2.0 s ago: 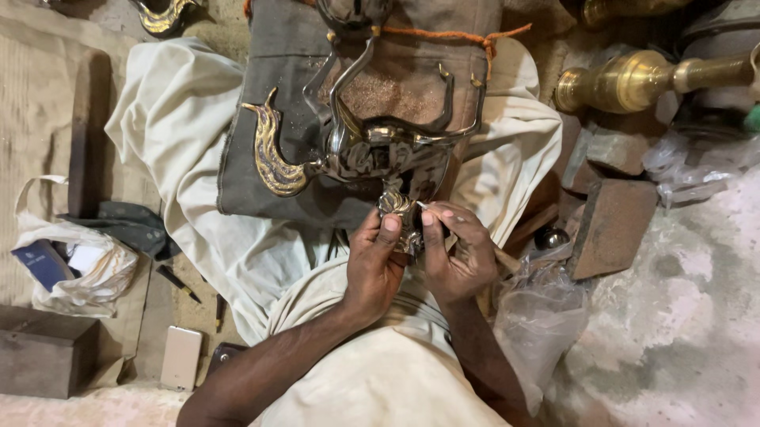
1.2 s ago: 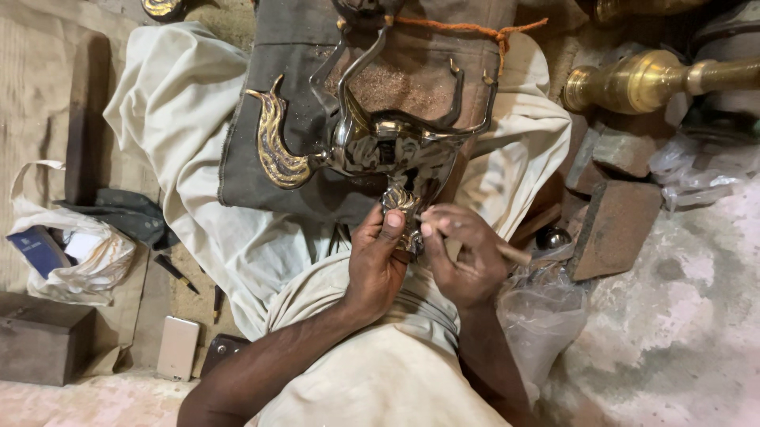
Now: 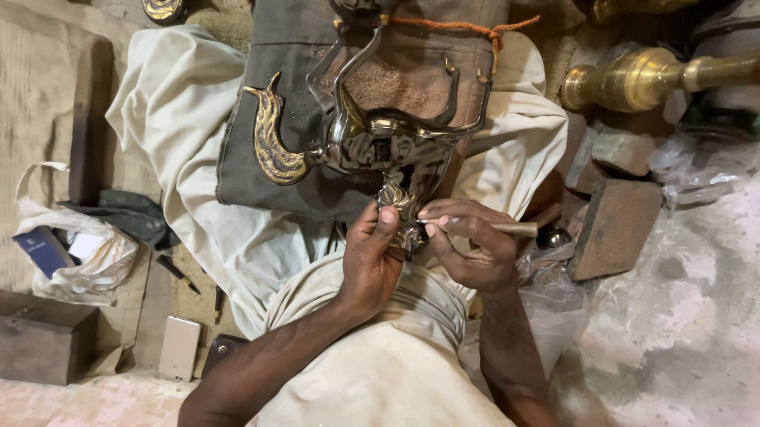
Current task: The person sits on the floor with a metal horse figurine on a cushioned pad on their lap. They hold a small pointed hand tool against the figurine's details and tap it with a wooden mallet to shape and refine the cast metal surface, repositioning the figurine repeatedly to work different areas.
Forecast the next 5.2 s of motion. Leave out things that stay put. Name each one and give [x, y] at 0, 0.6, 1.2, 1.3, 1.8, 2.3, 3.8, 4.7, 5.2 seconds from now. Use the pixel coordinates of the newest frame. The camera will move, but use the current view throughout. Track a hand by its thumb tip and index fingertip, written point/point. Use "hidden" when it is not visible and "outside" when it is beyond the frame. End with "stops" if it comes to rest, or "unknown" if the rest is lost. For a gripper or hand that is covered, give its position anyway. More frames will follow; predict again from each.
dark metal horse figurine with gold mane and tail: [385, 147] [386, 149] [383, 150] [383, 150] [381, 148] [382, 149] [309, 140] [298, 145] [298, 145]
pointed engraving tool with wooden handle: [477, 225] [472, 233] [469, 237] [468, 239] [467, 235] [468, 234] [412, 202] [382, 188] [395, 190]
left hand: [381, 210]/[405, 200] [384, 212]/[408, 203] [382, 214]/[403, 209] [382, 213]/[403, 209] [381, 212]/[405, 203] [381, 212]/[403, 206] [333, 252]/[323, 220] [320, 253]/[312, 228] [315, 251]/[306, 214]
right hand: [428, 229]/[439, 224] [432, 218]/[453, 217] [427, 220]/[443, 220] [425, 223]/[440, 222] [422, 225]/[439, 223] [424, 228]/[439, 225] [355, 193]/[364, 195] [326, 193]/[315, 196] [340, 194]/[343, 194]

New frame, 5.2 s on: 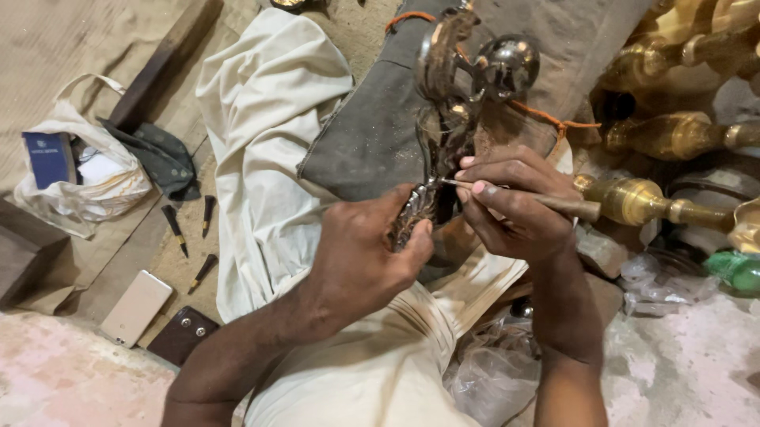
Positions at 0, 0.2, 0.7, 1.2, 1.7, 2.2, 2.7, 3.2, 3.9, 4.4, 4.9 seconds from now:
dark metal horse figurine with gold mane and tail: [446, 136] [444, 144] [429, 147] [427, 151] [428, 152] [428, 152] [428, 153] [428, 153] [429, 155] [431, 151] [523, 95]
pointed engraving tool with wooden handle: [520, 196] [517, 218] [487, 218] [485, 235] [486, 230] [487, 236] [492, 234] [491, 243] [491, 244] [489, 246] [599, 332]
left hand: [423, 225]/[419, 194] [420, 229]/[421, 197] [412, 231]/[407, 197] [407, 231]/[406, 198] [410, 230]/[406, 198] [411, 229]/[409, 199] [411, 229]/[407, 197] [412, 227]/[408, 197] [411, 229]/[407, 196] [412, 224]/[408, 193] [446, 163]/[447, 117]
right hand: [458, 186]/[479, 185] [456, 205]/[480, 200] [433, 197]/[450, 195] [438, 213]/[456, 214] [438, 209]/[453, 210] [438, 216]/[454, 215] [441, 219]/[456, 222] [438, 228]/[457, 230] [439, 229]/[458, 230] [440, 236]/[461, 236] [583, 419]/[551, 360]

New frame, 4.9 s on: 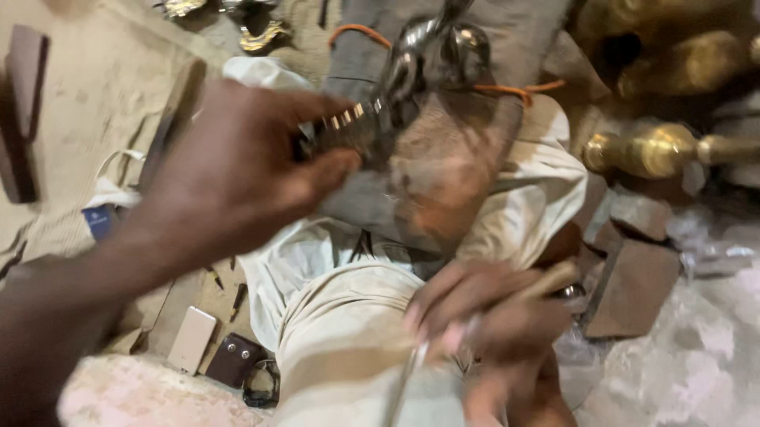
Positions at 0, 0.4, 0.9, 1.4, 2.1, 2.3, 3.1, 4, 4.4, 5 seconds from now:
dark metal horse figurine with gold mane and tail: [404, 83] [403, 44] [426, 61] [381, 39] [368, 23] [370, 26] [374, 21] [383, 50] [355, 94] [351, 107]
pointed engraving tool with wooden handle: [505, 306] [495, 413] [565, 311] [492, 117] [472, 89] [474, 94] [479, 90] [503, 106] [467, 125] [444, 113]
left hand: [342, 166]/[344, 122] [342, 70]/[353, 43] [388, 101]/outside [334, 43]/[298, 43] [325, 40]/[291, 49] [326, 41]/[293, 48] [328, 34]/[297, 44] [323, 11]/outside [317, 7]/outside [330, 1]/outside
right hand: [483, 398]/[463, 342] outside [476, 350]/[476, 319] [432, 110]/[463, 102] [401, 73]/[425, 71] [402, 76]/[425, 78] [413, 75]/[430, 76] [443, 94]/[480, 79] [398, 109]/[428, 100] [377, 86]/[383, 84]

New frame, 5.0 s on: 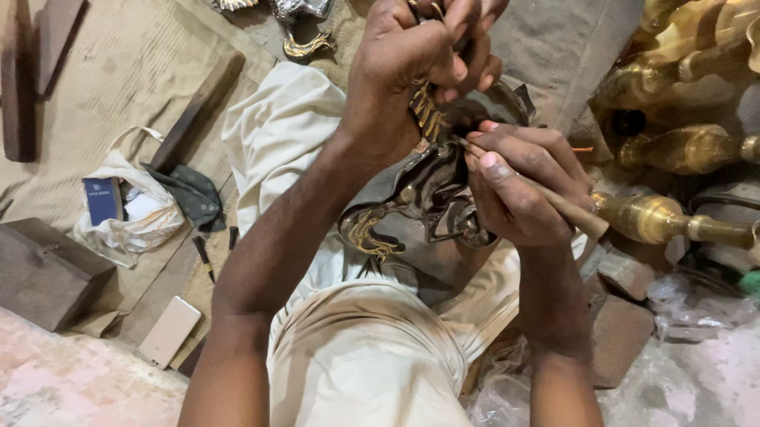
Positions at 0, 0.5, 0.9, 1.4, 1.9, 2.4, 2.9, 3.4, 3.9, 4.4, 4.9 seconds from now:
dark metal horse figurine with gold mane and tail: [442, 160] [441, 165] [440, 166] [440, 166] [441, 169] [455, 160] [456, 164] [459, 167] [463, 169] [463, 170] [483, 148]
pointed engraving tool with wooden handle: [532, 185] [535, 178] [535, 184] [536, 177] [538, 186] [543, 192] [554, 181] [555, 184] [559, 184] [557, 189] [596, 189]
left hand: [449, 68]/[438, 58] [460, 60]/[455, 49] [456, 64]/[448, 53] [461, 65]/[451, 54] [458, 64]/[458, 51] [448, 80]/[479, 47] [456, 86]/[511, 44] [457, 89]/[514, 46] [454, 88]/[507, 48] [454, 88]/[508, 47] [433, 88]/[485, 15]
right hand: [466, 145]/[485, 151] [464, 146]/[480, 149] [464, 149]/[480, 156] [470, 144]/[486, 151] [466, 152]/[484, 162] [479, 161]/[511, 164] [483, 142]/[501, 152] [486, 146]/[503, 159] [487, 153]/[510, 160] [487, 151]/[505, 162] [540, 163]/[581, 166]

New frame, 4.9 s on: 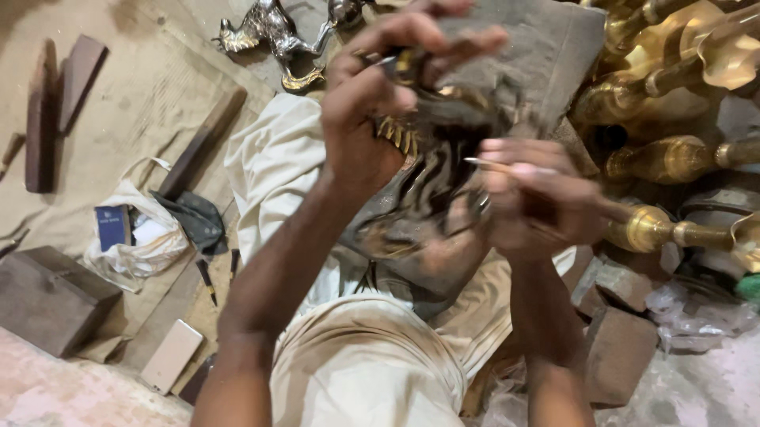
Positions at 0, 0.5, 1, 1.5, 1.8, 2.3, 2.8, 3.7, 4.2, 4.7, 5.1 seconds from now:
dark metal horse figurine with gold mane and tail: [442, 154] [433, 160] [460, 223] [461, 228] stops
pointed engraving tool with wooden handle: [546, 186] [495, 236] [494, 319] [489, 313] [493, 312] [490, 308] [491, 309] [493, 314] [494, 312] [491, 306] [487, 307]
left hand: [395, 104]/[430, 40] [354, 227]/[374, 148] [414, 273]/[448, 281] [419, 278]/[448, 286] [420, 280]/[449, 287] [420, 279]/[450, 292] [420, 275]/[450, 289] [422, 277]/[455, 292] [421, 277]/[456, 291] [419, 280]/[450, 292] [423, 278]/[451, 299]
right hand: [496, 166]/[530, 166] [469, 232]/[490, 230] [468, 303]/[484, 303] [460, 292]/[473, 290] [462, 289]/[474, 290] [454, 286]/[467, 285] [453, 288]/[465, 291] [451, 297]/[463, 297] [455, 298]/[467, 302] [461, 287]/[480, 291] [455, 285]/[470, 286]

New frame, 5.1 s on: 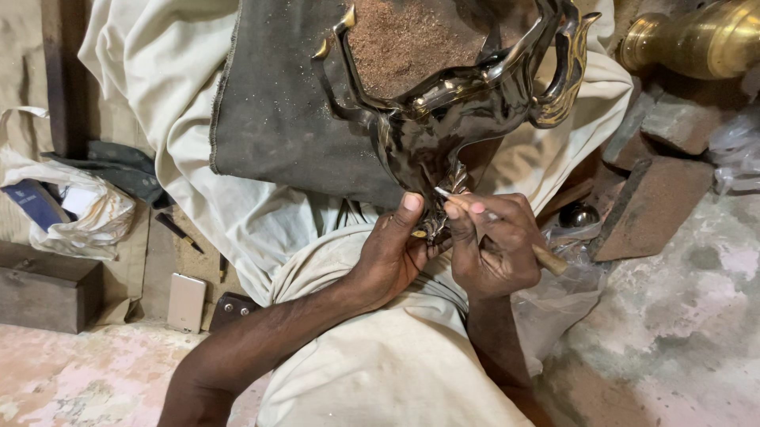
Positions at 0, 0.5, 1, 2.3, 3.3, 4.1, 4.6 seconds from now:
dark metal horse figurine with gold mane and tail: [448, 114] [448, 114] [446, 115] [434, 104] [435, 102] [437, 104] [440, 94]
pointed engraving tool with wooden handle: [500, 229] [502, 229] [502, 232] [450, 211] [442, 208] [517, 193] [490, 220]
left hand: [408, 196]/[451, 209] [405, 196]/[453, 206] [404, 196]/[451, 210] [349, 182]/[412, 181] [353, 181]/[415, 183] [420, 246]/[410, 165] [426, 248]/[412, 161]
right hand: [451, 204]/[472, 205] [445, 210]/[467, 213] [445, 215]/[462, 220] [393, 214]/[388, 209] [389, 209]/[381, 205] [464, 187]/[503, 177] [414, 183]/[419, 202]

